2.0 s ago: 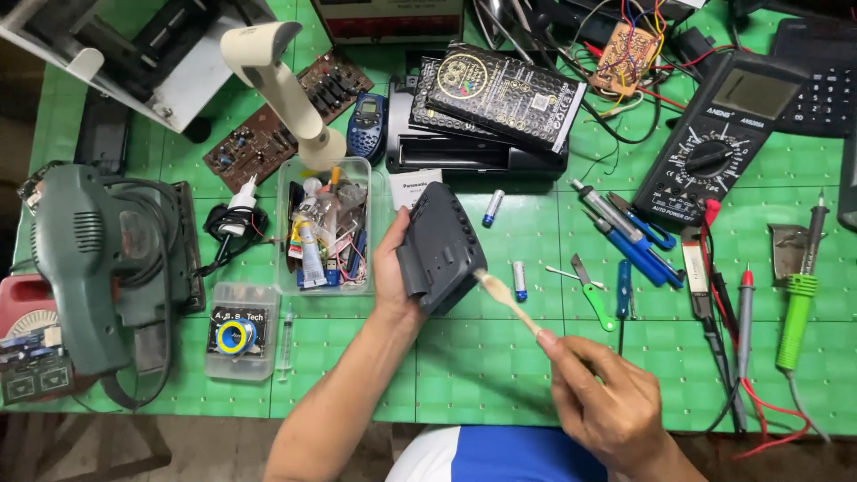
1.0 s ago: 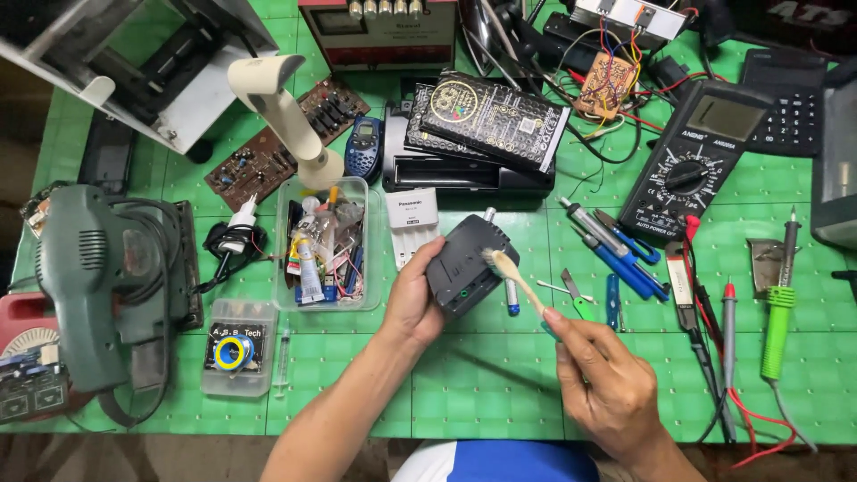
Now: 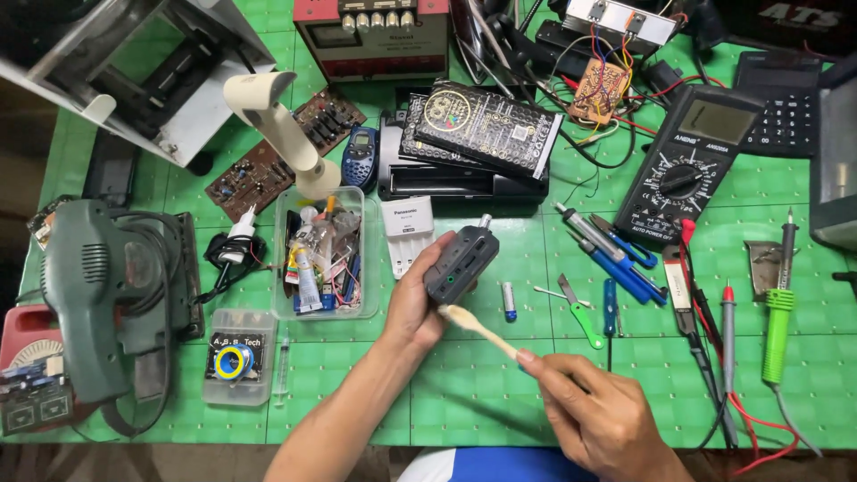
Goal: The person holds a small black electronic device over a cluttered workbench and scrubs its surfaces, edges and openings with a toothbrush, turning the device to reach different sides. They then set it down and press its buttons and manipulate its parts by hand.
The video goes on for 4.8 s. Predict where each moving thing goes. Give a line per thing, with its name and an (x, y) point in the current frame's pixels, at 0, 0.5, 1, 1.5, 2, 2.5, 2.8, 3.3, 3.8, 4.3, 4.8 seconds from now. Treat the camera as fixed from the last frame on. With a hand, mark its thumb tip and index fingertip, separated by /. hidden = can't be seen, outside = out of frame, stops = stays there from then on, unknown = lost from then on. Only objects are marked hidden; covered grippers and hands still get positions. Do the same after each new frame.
black and silver portable cassette player: (461, 265) (461, 267) (463, 266) (466, 266) (465, 266) (466, 270) (463, 267) (474, 259) (498, 265) (503, 274) (493, 280)
white and teal toothbrush: (520, 356) (554, 295) (519, 326) (517, 339) (527, 332) (537, 314) (546, 305) (561, 256) (564, 242) (574, 250) (562, 260)
left hand: (439, 248)/(451, 235) (439, 250)/(451, 235) (438, 249)/(448, 235) (439, 250)/(450, 236) (438, 249)/(449, 234) (443, 252)/(454, 236) (440, 250)/(453, 235) (440, 258)/(415, 223) (483, 285)/(469, 249) (474, 271)/(475, 254) (450, 271)/(465, 274)
right hand: (545, 382)/(527, 353) (576, 331)/(564, 300) (549, 354)/(522, 326) (558, 371)/(519, 341) (561, 367)/(531, 333) (572, 345)/(546, 316) (576, 342)/(560, 309) (545, 295)/(552, 265) (555, 276)/(552, 256) (560, 287)/(561, 261) (545, 299)/(555, 271)

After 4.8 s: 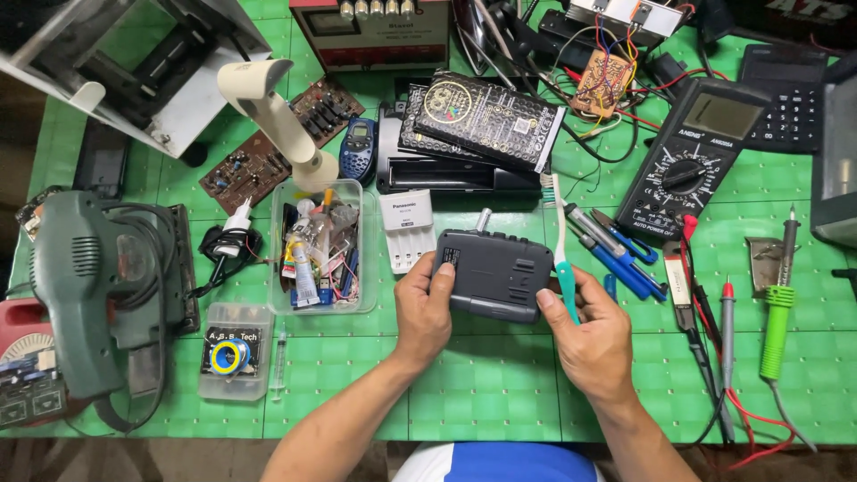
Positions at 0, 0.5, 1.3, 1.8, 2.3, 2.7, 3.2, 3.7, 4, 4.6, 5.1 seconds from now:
black and silver portable cassette player: (491, 274) (497, 278) (525, 294) (533, 288) (514, 287) (510, 289) (507, 292) (504, 297) (492, 295) (473, 309) (466, 311)
white and teal toothbrush: (561, 254) (566, 257) (612, 264) (622, 277) (566, 337) (562, 331) (554, 345) (534, 373) (469, 377) (516, 341) (553, 316)
left hand: (447, 265)/(462, 268) (458, 270)/(460, 256) (479, 312)/(489, 263) (476, 297)/(481, 233) (459, 279)/(473, 226) (464, 282)/(477, 230) (461, 282)/(481, 236) (462, 292)/(473, 231) (436, 259)/(462, 218) (438, 247)/(486, 245) (426, 242)/(486, 238)
right hand: (543, 294)/(554, 266) (546, 297)/(554, 270) (567, 310)/(576, 279) (570, 318)/(588, 288) (529, 339)/(562, 319) (526, 337)/(558, 319) (518, 344)/(553, 326) (520, 376)/(542, 341) (511, 364)/(491, 346) (536, 359)/(513, 326) (581, 337)/(564, 307)

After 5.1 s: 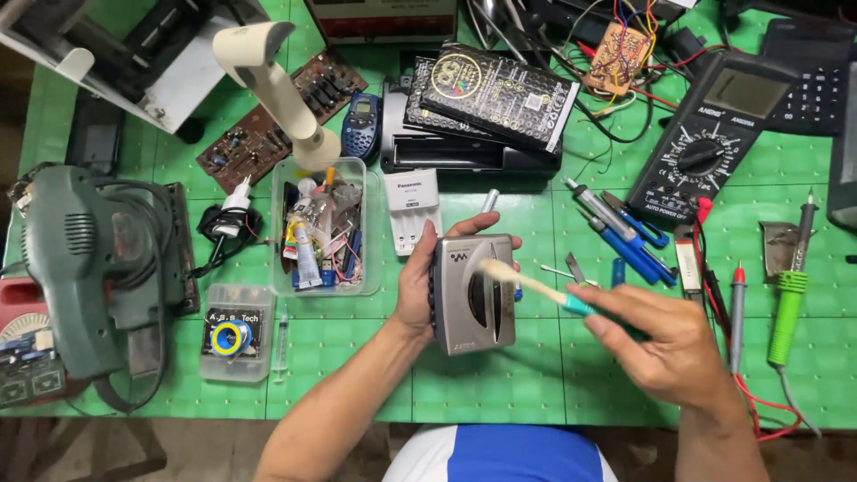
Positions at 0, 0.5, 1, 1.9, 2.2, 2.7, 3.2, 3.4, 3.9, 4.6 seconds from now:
black and silver portable cassette player: (473, 293) (471, 291) (474, 281) (480, 270) (482, 272) (484, 267) (485, 283) (483, 278) (477, 273) (475, 270)
white and teal toothbrush: (562, 299) (570, 270) (521, 302) (514, 283) (524, 288) (523, 274) (522, 252) (519, 253) (563, 307) (605, 240)
left hand: (431, 222)/(494, 218) (428, 221)/(500, 215) (419, 223)/(475, 206) (470, 244)/(477, 211) (467, 239)/(481, 212) (452, 231)/(478, 234) (461, 221)/(489, 256) (468, 223)/(485, 253) (459, 222)/(483, 251) (458, 221)/(487, 247)
right hand: (591, 321)/(575, 289) (591, 293)/(584, 264) (484, 370)/(520, 295) (502, 316)/(510, 278) (515, 318)/(520, 283) (519, 293)/(518, 280) (508, 279)/(511, 272) (518, 282)/(522, 262) (605, 325)/(572, 297) (630, 267)/(622, 233)

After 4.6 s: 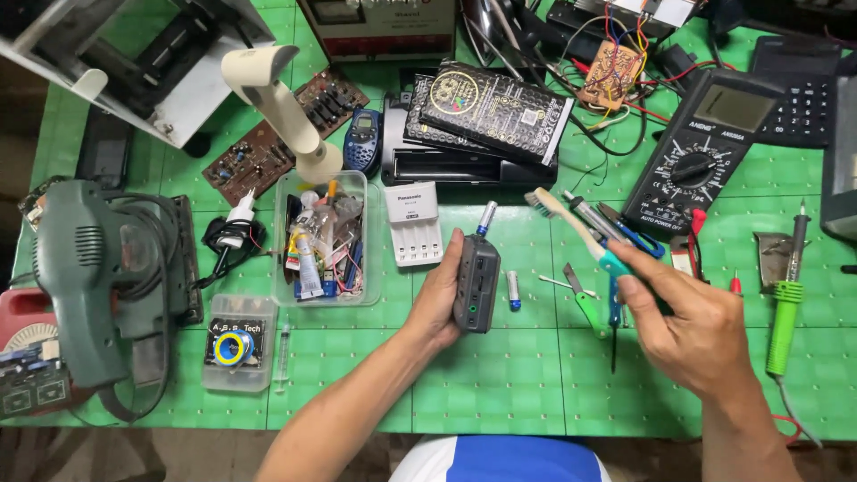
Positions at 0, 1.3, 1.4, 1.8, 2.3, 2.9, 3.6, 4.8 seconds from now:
white and teal toothbrush: (601, 254) hidden hidden hidden (586, 293) stops
right hand: (628, 281)/(619, 247) (509, 268)/(502, 235) (489, 262)/(472, 237) (489, 255)/(474, 235) (492, 266)/(477, 240) (490, 273)/(476, 241) (492, 275)/(477, 242) (494, 280)/(476, 243)

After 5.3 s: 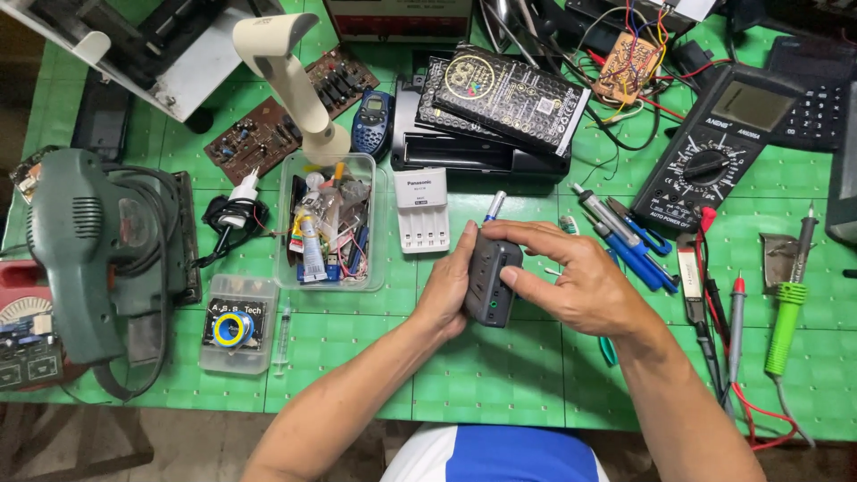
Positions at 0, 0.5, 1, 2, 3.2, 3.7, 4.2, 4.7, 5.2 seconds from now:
black and silver portable cassette player: (493, 280) (493, 265) (502, 266) (507, 304) (506, 288) stops
left hand: (476, 223)/(499, 255) (461, 225)/(497, 245) (476, 238)/(508, 235) (497, 377)/(499, 258) (517, 338)/(506, 240) (518, 334)/(507, 240) (518, 336)/(506, 240) (518, 338)/(504, 239) (510, 347)/(502, 241)
right hand: (502, 274)/(488, 234) (478, 309)/(514, 254) (484, 307)/(522, 264) (492, 355)/(545, 289) (497, 330)/(520, 284) stops

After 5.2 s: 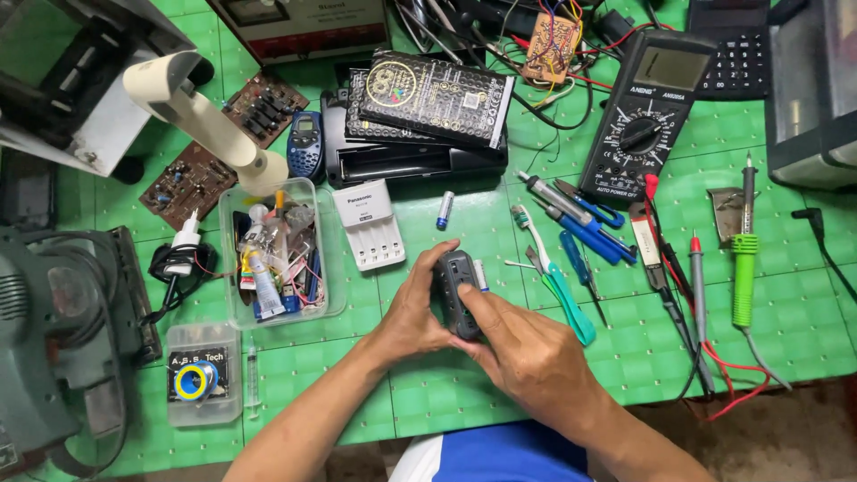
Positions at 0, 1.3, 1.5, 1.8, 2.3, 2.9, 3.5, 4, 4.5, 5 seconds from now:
right hand: (458, 339)/(466, 293) (458, 337)/(469, 299) (457, 342)/(463, 275) (453, 344)/(453, 256) (454, 334)/(450, 265) (454, 336)/(449, 260) (456, 338)/(448, 259) (452, 336)/(450, 268) (453, 341)/(454, 261) (450, 339)/(455, 275)

